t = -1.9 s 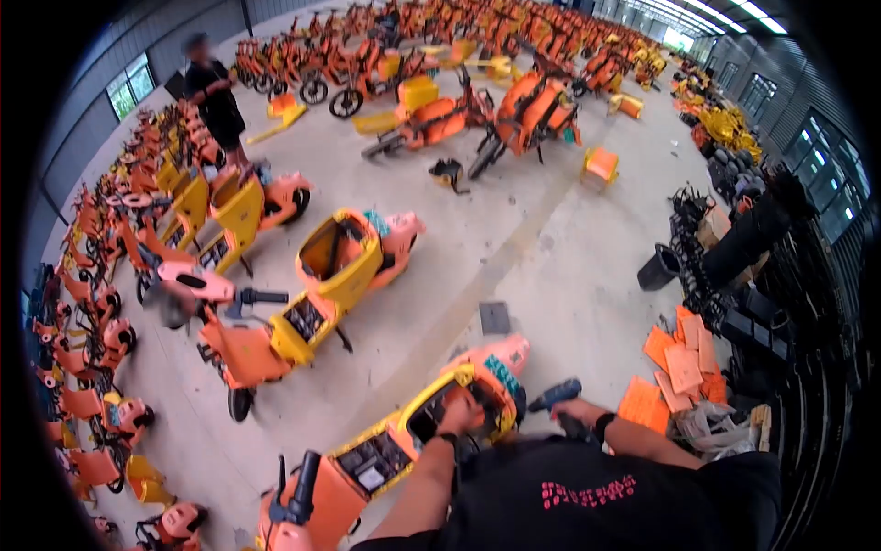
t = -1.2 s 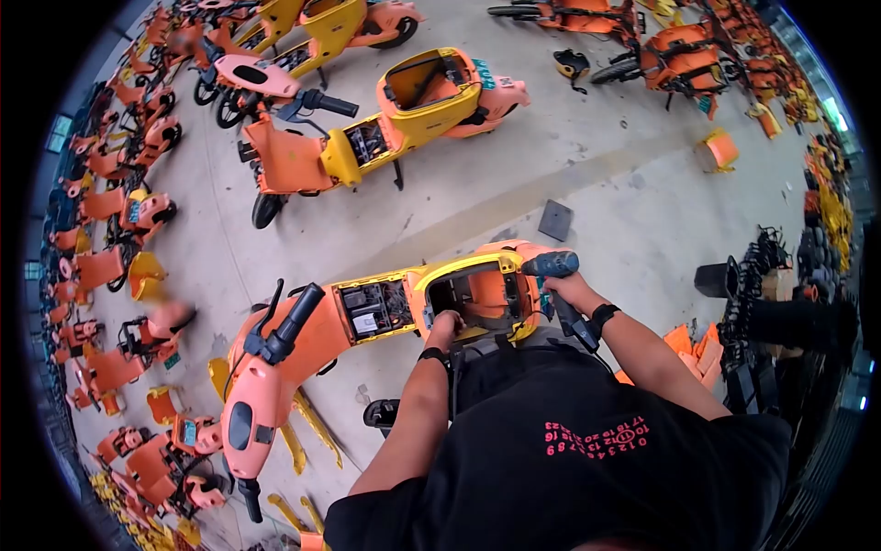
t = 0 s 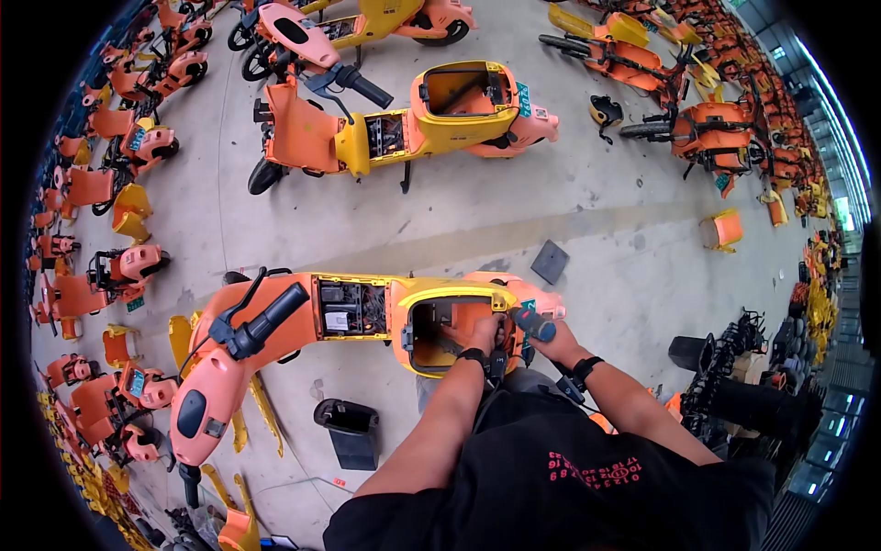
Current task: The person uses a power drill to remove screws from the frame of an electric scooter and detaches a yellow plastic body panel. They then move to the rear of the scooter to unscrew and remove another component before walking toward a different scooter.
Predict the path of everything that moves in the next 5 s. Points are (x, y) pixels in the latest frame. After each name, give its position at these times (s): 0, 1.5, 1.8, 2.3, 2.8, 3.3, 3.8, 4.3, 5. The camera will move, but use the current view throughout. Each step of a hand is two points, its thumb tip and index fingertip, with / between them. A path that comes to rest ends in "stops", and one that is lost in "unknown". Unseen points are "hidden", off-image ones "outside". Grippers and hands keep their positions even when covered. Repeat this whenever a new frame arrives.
right hand: (532, 336)/(532, 323) (529, 335)/(533, 334) (528, 337)/(532, 336) (528, 337)/(529, 332) (520, 340)/(522, 332) (540, 345)/(543, 342) (528, 334)/(530, 328) (525, 335)/(526, 328) (516, 329)/(521, 325)

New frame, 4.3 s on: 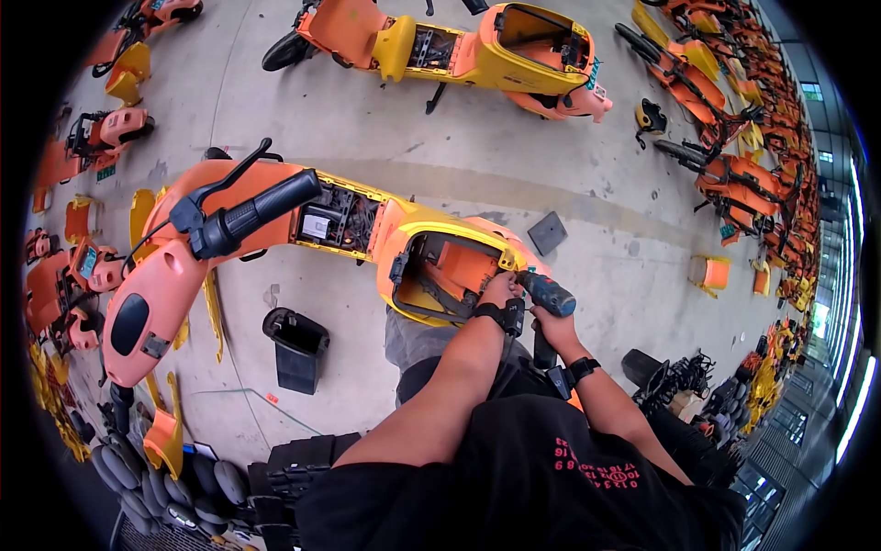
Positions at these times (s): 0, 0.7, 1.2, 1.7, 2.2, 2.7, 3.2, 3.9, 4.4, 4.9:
blue cordless power drill: (548, 296) (544, 289) (542, 293) (550, 280) (550, 287) (557, 299) (586, 379) (541, 410) (553, 409) (575, 363)
left hand: (512, 267)/(511, 271) (513, 266)/(510, 272) (514, 266)/(511, 274) (515, 267)/(512, 274) (516, 268)/(516, 271) (517, 283)/(517, 283) (519, 269)/(520, 274) (467, 254)/(467, 267) (371, 279)/(371, 288) (343, 367)/(348, 366)
right hand: (534, 305)/(536, 298) (530, 297)/(534, 293) (532, 303)/(536, 302) (541, 293)/(539, 289) (541, 299)/(541, 294) (552, 309)/(552, 299) (577, 385)/(574, 390) (533, 415)/(534, 420) (545, 419)/(548, 420) (564, 374)/(562, 374)

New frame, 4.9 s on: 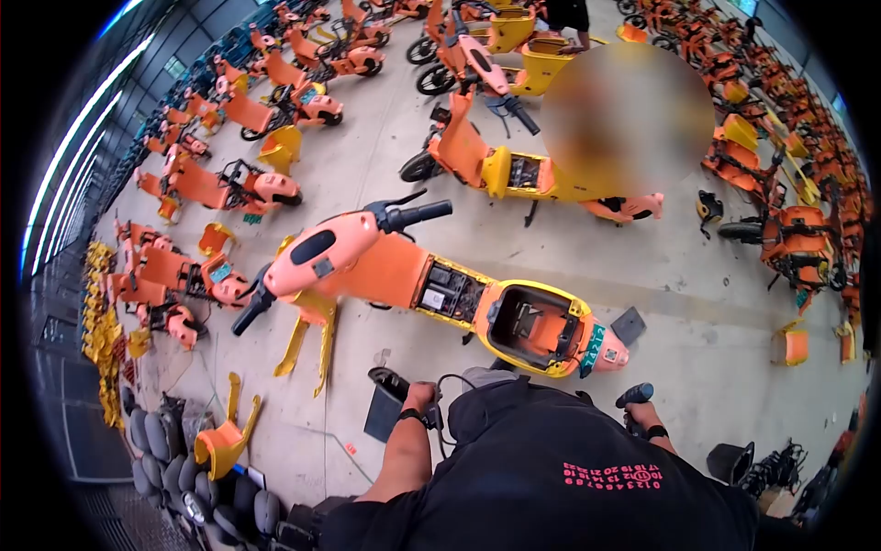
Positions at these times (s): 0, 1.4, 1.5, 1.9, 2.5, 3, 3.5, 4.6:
blue cordless power drill: (636, 395) (550, 479) (550, 499) (545, 525) (552, 490) (550, 520) (547, 509) (582, 437)
left hand: (434, 383)/(439, 384) (398, 367)/(405, 364) (404, 368)/(411, 367) (433, 365)/(439, 365) (421, 374)/(425, 376) (396, 328)/(397, 333) (406, 362)/(402, 357) (428, 327)/(435, 329)
right hand: (627, 406)/(626, 408) (534, 485)/(542, 489) (531, 501)/(536, 506) (537, 523)/(539, 527) (538, 496)/(548, 497) (535, 525)/(545, 519) (531, 512)/(537, 504) (570, 446)/(573, 449)

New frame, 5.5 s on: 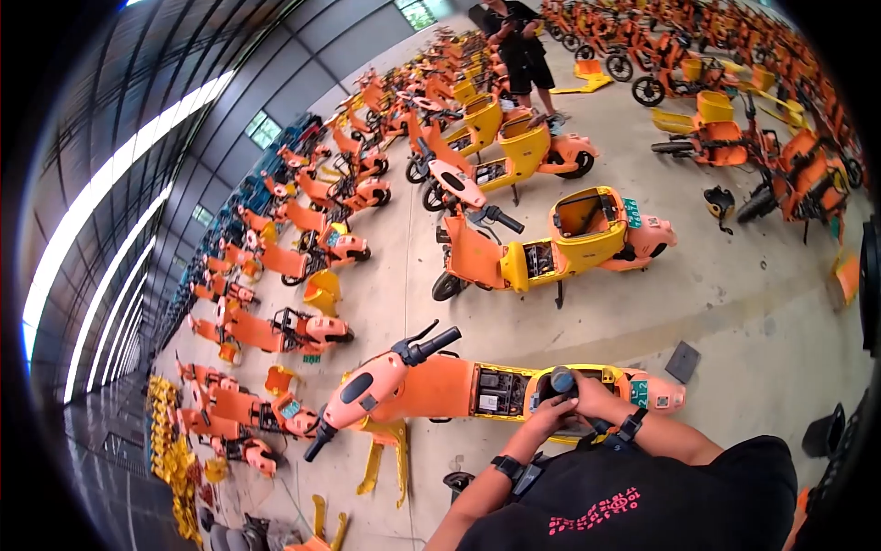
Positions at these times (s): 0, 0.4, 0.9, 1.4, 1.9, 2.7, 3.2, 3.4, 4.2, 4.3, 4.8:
blue cordless power drill: (559, 384) (552, 387) (555, 376) (498, 418) outside outside outside outside (462, 540) (449, 531) (496, 550)
left hand: (574, 395)/(579, 395) (565, 392)/(569, 392) (568, 375)/(576, 379) (511, 408)/(518, 407) outside outside outside outside outside/(479, 550) (462, 547)/(466, 545) outside
right hand: (567, 396)/(567, 368) (561, 401)/(562, 371) (556, 387)/(554, 362) (527, 427)/(505, 393) (578, 421)/(566, 411) (537, 435)/(535, 425) (514, 444)/(515, 436) (510, 447)/(512, 439) (508, 450)/(514, 445) (511, 448)/(517, 444) (553, 425)/(559, 424)

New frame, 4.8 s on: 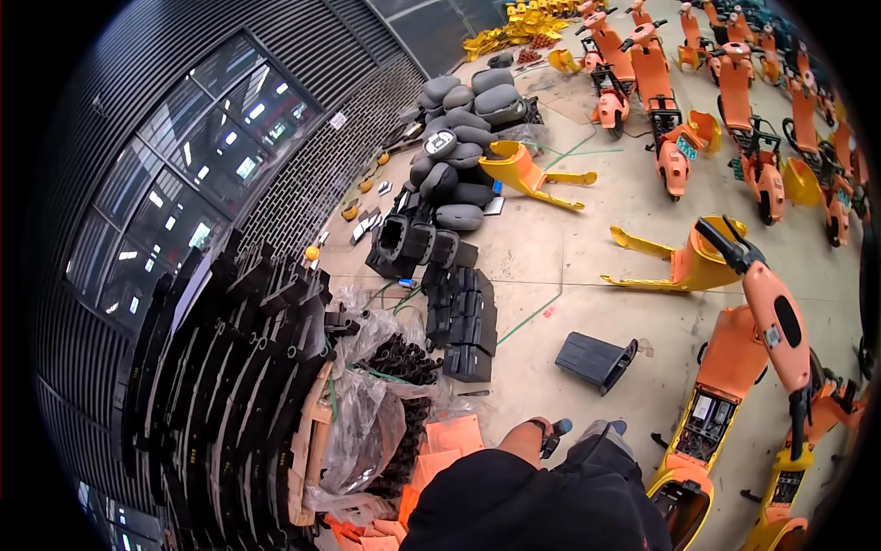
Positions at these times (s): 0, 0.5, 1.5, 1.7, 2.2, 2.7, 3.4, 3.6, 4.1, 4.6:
blue cordless power drill: (560, 428) (551, 448) (682, 476) (674, 459) (618, 419) (592, 437) (629, 438) (658, 446) (674, 517) (670, 519)
left hand: (544, 445)/(544, 442) (544, 455)/(541, 453) (671, 484)/(671, 473) (665, 464)/(667, 452) (608, 428)/(608, 421) (606, 446)/(604, 440) (614, 450)/(610, 445) (647, 461)/(643, 459) (670, 525)/(663, 529) (669, 524)/(664, 527)
right hand: (664, 507)/(661, 509) outside outside outside outside outside outside outside outside outside

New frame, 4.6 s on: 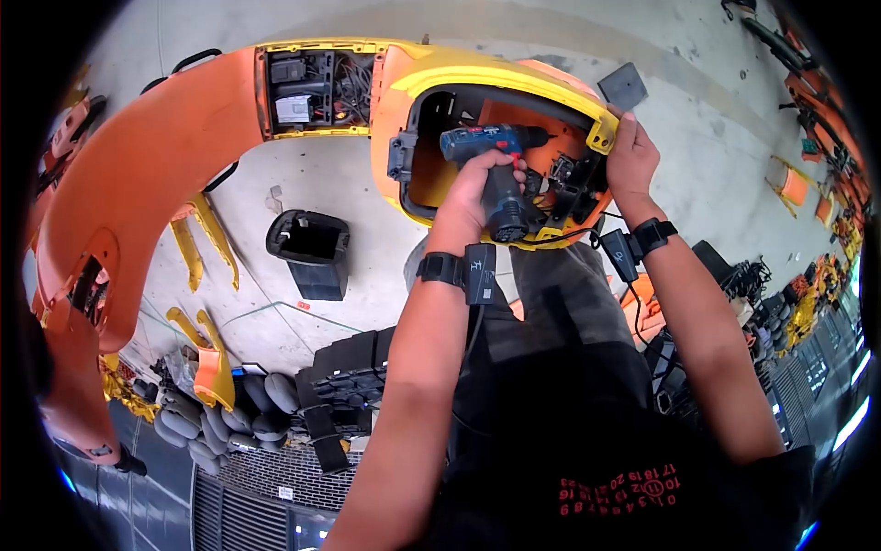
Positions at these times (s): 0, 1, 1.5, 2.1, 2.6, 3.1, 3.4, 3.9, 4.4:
blue cordless power drill: (494, 152) (489, 135) (490, 133) (487, 137) (486, 124) (484, 124) (486, 129) (489, 127) (487, 150)
left hand: (507, 154)/(516, 156) (509, 143)/(518, 145) (509, 144)/(519, 146) (504, 149)/(521, 145) (506, 140)/(515, 140) (499, 140)/(519, 140) (501, 145)/(517, 144) (502, 142)/(520, 141) (502, 173)/(519, 171)

